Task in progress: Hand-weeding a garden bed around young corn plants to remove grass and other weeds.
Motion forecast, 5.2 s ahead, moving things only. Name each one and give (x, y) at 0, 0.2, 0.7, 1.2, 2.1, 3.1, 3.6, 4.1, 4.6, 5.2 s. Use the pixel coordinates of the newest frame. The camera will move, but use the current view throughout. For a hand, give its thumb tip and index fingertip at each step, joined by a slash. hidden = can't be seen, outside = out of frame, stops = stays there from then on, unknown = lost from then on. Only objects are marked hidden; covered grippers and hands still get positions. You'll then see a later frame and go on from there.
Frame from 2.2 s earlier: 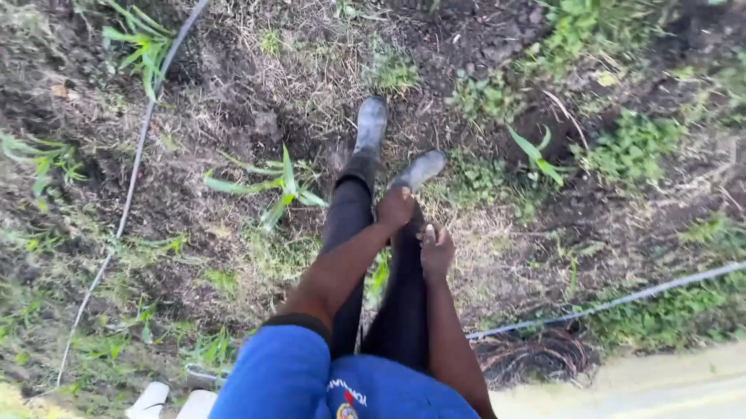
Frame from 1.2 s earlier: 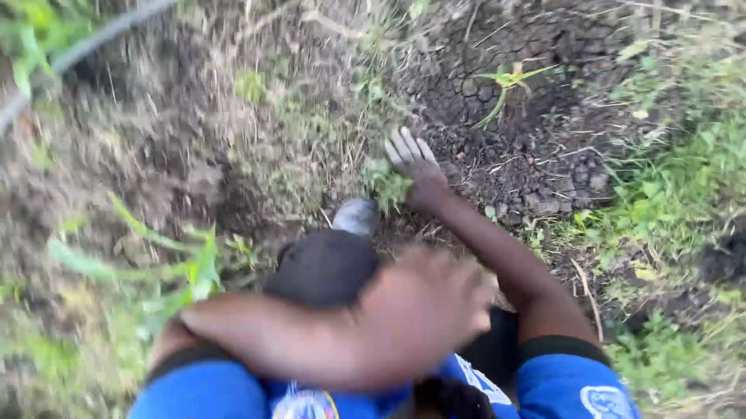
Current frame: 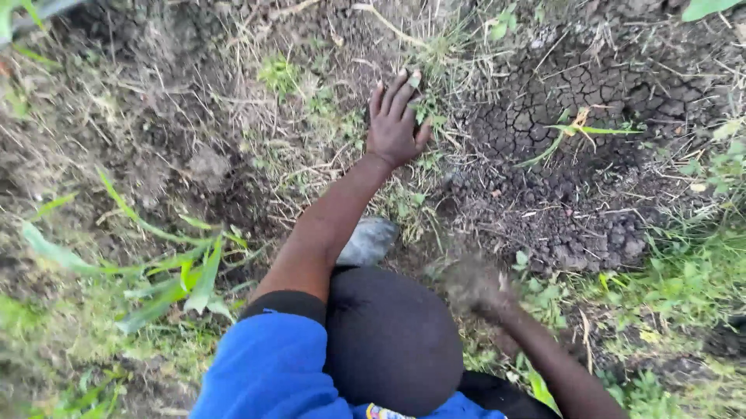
leafy weed bunch with roots: (466, 279) (479, 240) (592, 253) (567, 223) (422, 230) (407, 205) (398, 195) (411, 188) (411, 187) (404, 194)
handful of small weed sprigs: hidden hidden hidden hidden hidden hidden hidden (321, 125) (393, 176) (333, 85)
left hand: (435, 117)/(421, 108) (431, 115)/(422, 87) (424, 113)/(408, 101) (428, 114)/(418, 93) (421, 114)/(413, 93) (438, 103)/(428, 98) (401, 183)/(392, 174) (380, 143)/(345, 145) (394, 180)/(391, 184) (334, 107)/(319, 83)
right hand: (461, 299)/(451, 277) (487, 221)/(468, 236) (653, 238)/(613, 258) (561, 243)/(564, 246) (432, 233)/(424, 222) (419, 199)/(420, 187) (413, 196)/(402, 140) (414, 190)/(424, 172) (415, 193)/(418, 172) (412, 195)/(416, 177)

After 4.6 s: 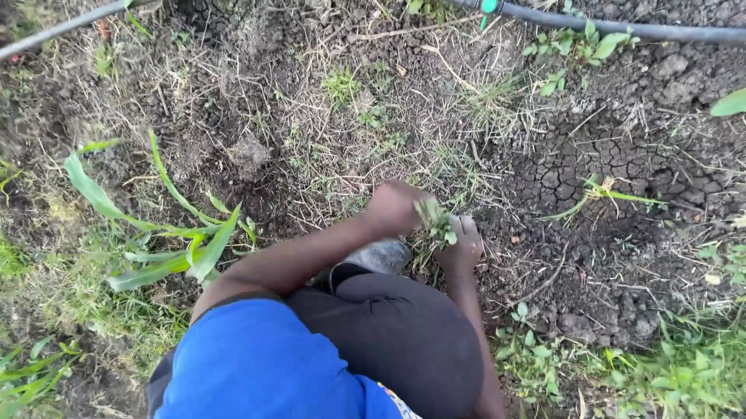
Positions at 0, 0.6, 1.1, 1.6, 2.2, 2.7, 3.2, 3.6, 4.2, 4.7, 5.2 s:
leafy weed bunch with roots: (439, 230) (431, 236) (429, 235) (433, 233) (431, 234) (431, 234) (435, 225) (431, 231) (422, 150) (361, 118) (361, 118)
handful of small weed sprigs: (429, 213) (388, 130) (371, 164) (389, 113) (382, 157) (386, 96) (375, 83) (401, 116) hidden hidden hidden
left hand: (430, 216)/(425, 220) (384, 148)/(376, 126) (372, 176)/(369, 169) (395, 125)/(374, 119) (374, 170)/(380, 155) (393, 110)/(386, 88) (376, 96)/(367, 86) (391, 109)/(387, 119) (355, 163)/(335, 146) (356, 170)/(336, 144) (357, 174)/(335, 148)
right hand: (437, 242)/(445, 222) (433, 242)/(442, 226) (431, 244)/(441, 226) (436, 242)/(444, 223) (435, 243)/(443, 225) (432, 241)/(443, 223) (436, 234)/(447, 217) (436, 237)/(446, 220) (411, 149)/(422, 143) (465, 126)/(502, 116) (469, 130)/(477, 121)

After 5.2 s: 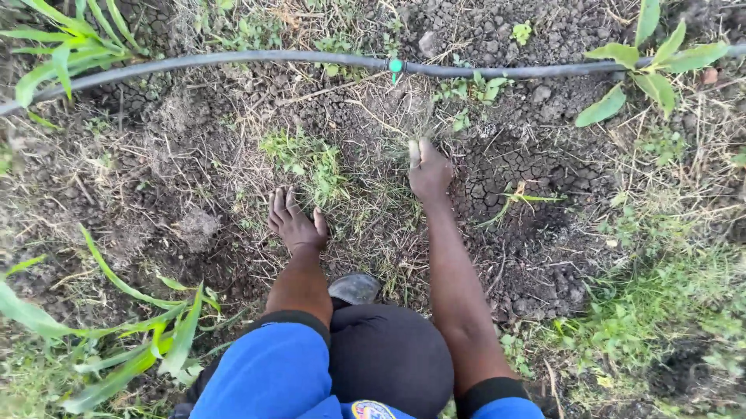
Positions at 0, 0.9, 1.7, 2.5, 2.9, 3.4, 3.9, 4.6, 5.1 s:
thin grass tuft: (420, 134) (405, 139) (302, 200) stops
small broadleaf weed: (473, 90) (473, 90) (473, 90) (472, 99) (403, 155) hidden hidden hidden hidden
left hand: (319, 214)/(293, 196) (318, 212)/(292, 193) (319, 212)/(291, 197) (321, 214)/(289, 201) (319, 223)/(288, 213) (322, 221)/(290, 209) (323, 221)/(293, 208) stops
right hand: (411, 155)/(415, 145) (406, 158)/(413, 140) (420, 133)/(436, 123) (459, 108)/(471, 101) (405, 151)/(410, 152) (449, 90)/(481, 74) (459, 78)/(467, 73) (470, 96)/(486, 82) (439, 134)/(444, 129)

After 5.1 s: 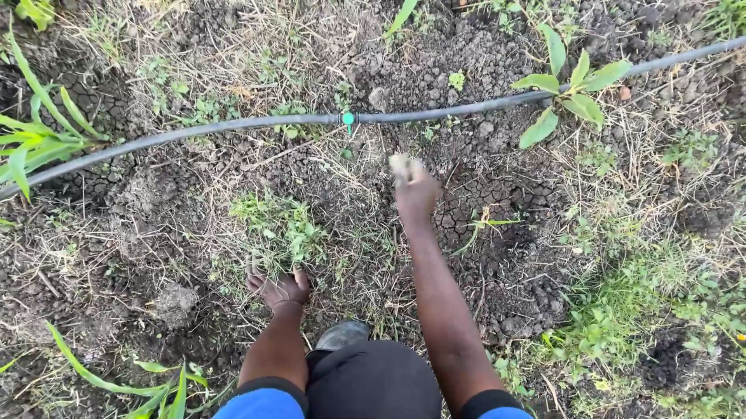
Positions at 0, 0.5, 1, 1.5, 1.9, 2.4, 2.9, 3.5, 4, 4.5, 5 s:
small green weed clump: hidden hidden hidden hidden hidden hidden hidden hidden (565, 240) (515, 249) (582, 186)
left hand: (301, 272)/(268, 262) (300, 272)/(266, 263) (298, 268)/(263, 260) (299, 261)/(267, 261) (303, 264)/(283, 273) (301, 271)/(264, 265) (302, 259)/(280, 275) (300, 263)/(280, 275) (293, 269)/(272, 273) (302, 256)/(281, 260) (304, 261)/(267, 253)
right hand: (394, 172)/(398, 167) (431, 162)/(430, 163) (425, 141)/(429, 135) (448, 79)/(470, 81) (453, 105)/(460, 97) (428, 177)/(436, 167) (592, 157)/(608, 133) (531, 205)/(528, 205) (565, 253)/(582, 264) (508, 270)/(511, 256) (580, 184)/(592, 184)

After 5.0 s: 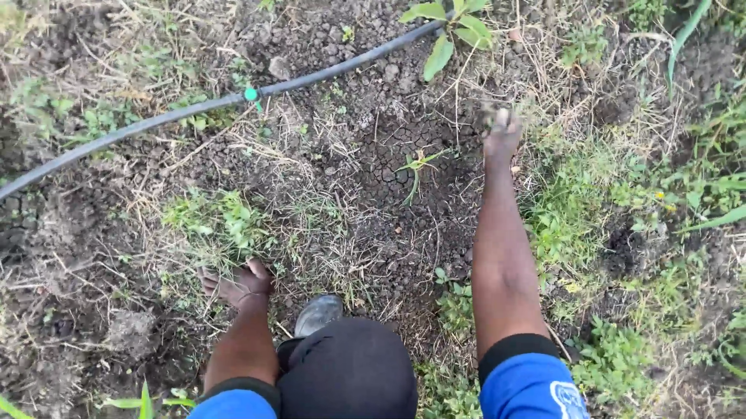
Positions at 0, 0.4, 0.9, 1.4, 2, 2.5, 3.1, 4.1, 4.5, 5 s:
small green weed clump: (501, 116) (479, 184) (465, 148) (314, 242) (316, 231) stops
right hand: (490, 111)/(502, 109) (468, 190)/(479, 187) (455, 162)/(455, 161) (312, 252)/(319, 245) (381, 159)/(395, 158) (374, 150)/(378, 141) (366, 166)/(369, 162) (378, 204)/(392, 191) (380, 201)/(384, 200) (398, 195)/(397, 200)

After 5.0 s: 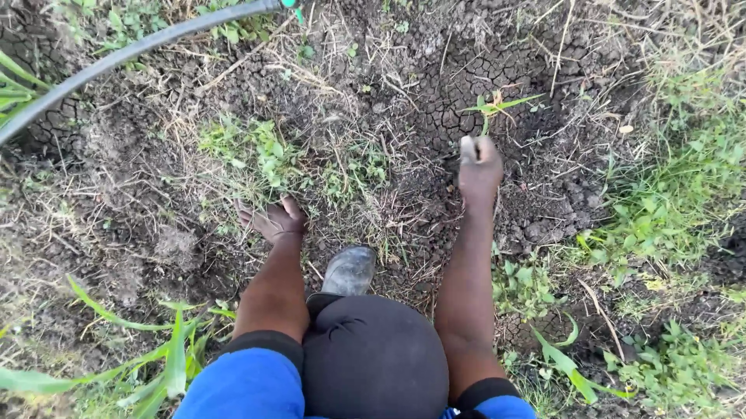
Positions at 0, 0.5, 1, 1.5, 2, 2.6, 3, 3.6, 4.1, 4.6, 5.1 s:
bushy round-leaved weed clump: (522, 286) (522, 286) (522, 286) (522, 286) (526, 286) (541, 295) (543, 318) (508, 300) (536, 308) (527, 304) (514, 319)
left hand: (288, 202)/(257, 202) (288, 203)/(256, 203) (288, 203)/(256, 202) (298, 193)/(280, 207) (293, 196)/(263, 198) (344, 232)/(317, 226) (507, 301)/(555, 300) (486, 273)/(509, 282) (553, 279)/(536, 285) (526, 286)/(515, 300) (503, 304)/(495, 315)
right hand: (458, 141)/(457, 147) (440, 156)/(444, 153) (437, 176)/(445, 161) (396, 221)/(394, 201) (511, 277)/(517, 285) (504, 309)/(550, 288) (548, 290)/(541, 280) (532, 317)/(530, 308) (496, 312)/(533, 298) (515, 307)/(512, 298) (559, 303)/(589, 298)

